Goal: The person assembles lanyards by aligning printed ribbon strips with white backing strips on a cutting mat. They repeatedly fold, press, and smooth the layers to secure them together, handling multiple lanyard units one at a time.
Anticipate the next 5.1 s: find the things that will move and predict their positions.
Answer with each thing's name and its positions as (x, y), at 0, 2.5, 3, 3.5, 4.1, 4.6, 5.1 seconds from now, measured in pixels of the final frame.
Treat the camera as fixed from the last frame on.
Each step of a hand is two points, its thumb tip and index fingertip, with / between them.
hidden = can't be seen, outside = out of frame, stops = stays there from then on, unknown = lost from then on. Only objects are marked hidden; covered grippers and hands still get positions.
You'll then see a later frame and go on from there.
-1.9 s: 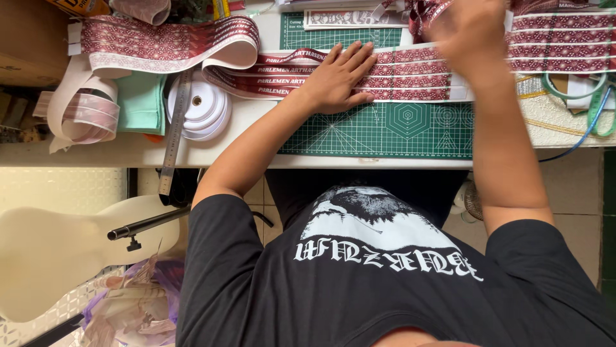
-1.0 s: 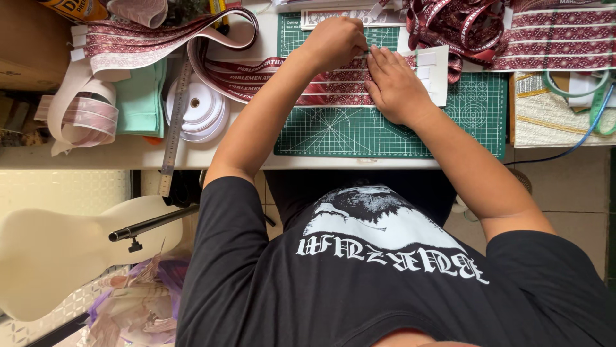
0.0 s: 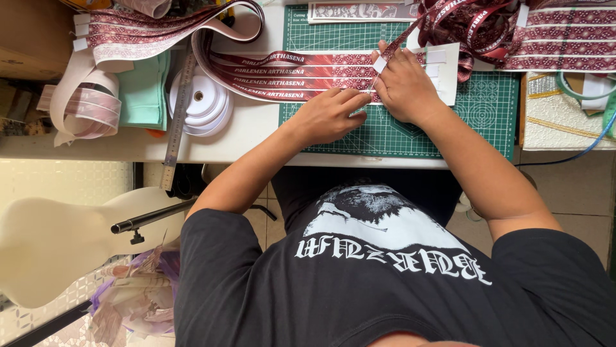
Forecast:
maroon printed ribbon strips on white backing: (287, 76) (289, 72) (289, 72) (293, 75) (285, 70) (263, 71) (283, 69)
right hand: (376, 81)/(376, 53) (320, 90)/(323, 57) (307, 95)/(312, 56) (389, 61)/(399, 37) (394, 59)/(394, 47) (392, 65)/(395, 49) (394, 71)/(400, 39)

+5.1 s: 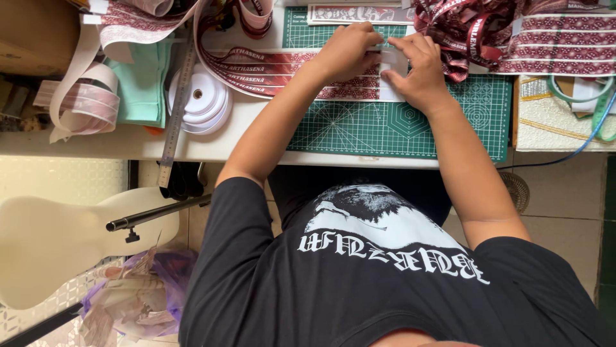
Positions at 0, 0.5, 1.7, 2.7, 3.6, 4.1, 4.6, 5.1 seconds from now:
maroon printed ribbon strips on white backing: (274, 73) (275, 73) (280, 74) (286, 69) (280, 67) (281, 66) stops
left hand: (377, 61)/(381, 46) (377, 58)/(381, 52) (381, 53)/(378, 56) (379, 73)/(385, 63) (380, 69)/(389, 61) (384, 71)/(376, 69) (384, 67)/(381, 65) (384, 67)/(380, 65)
right hand: (384, 75)/(390, 44) (391, 67)/(391, 67) (390, 64)/(391, 67) (396, 75)/(395, 67) (385, 71)/(392, 72) (389, 72)/(392, 67) stops

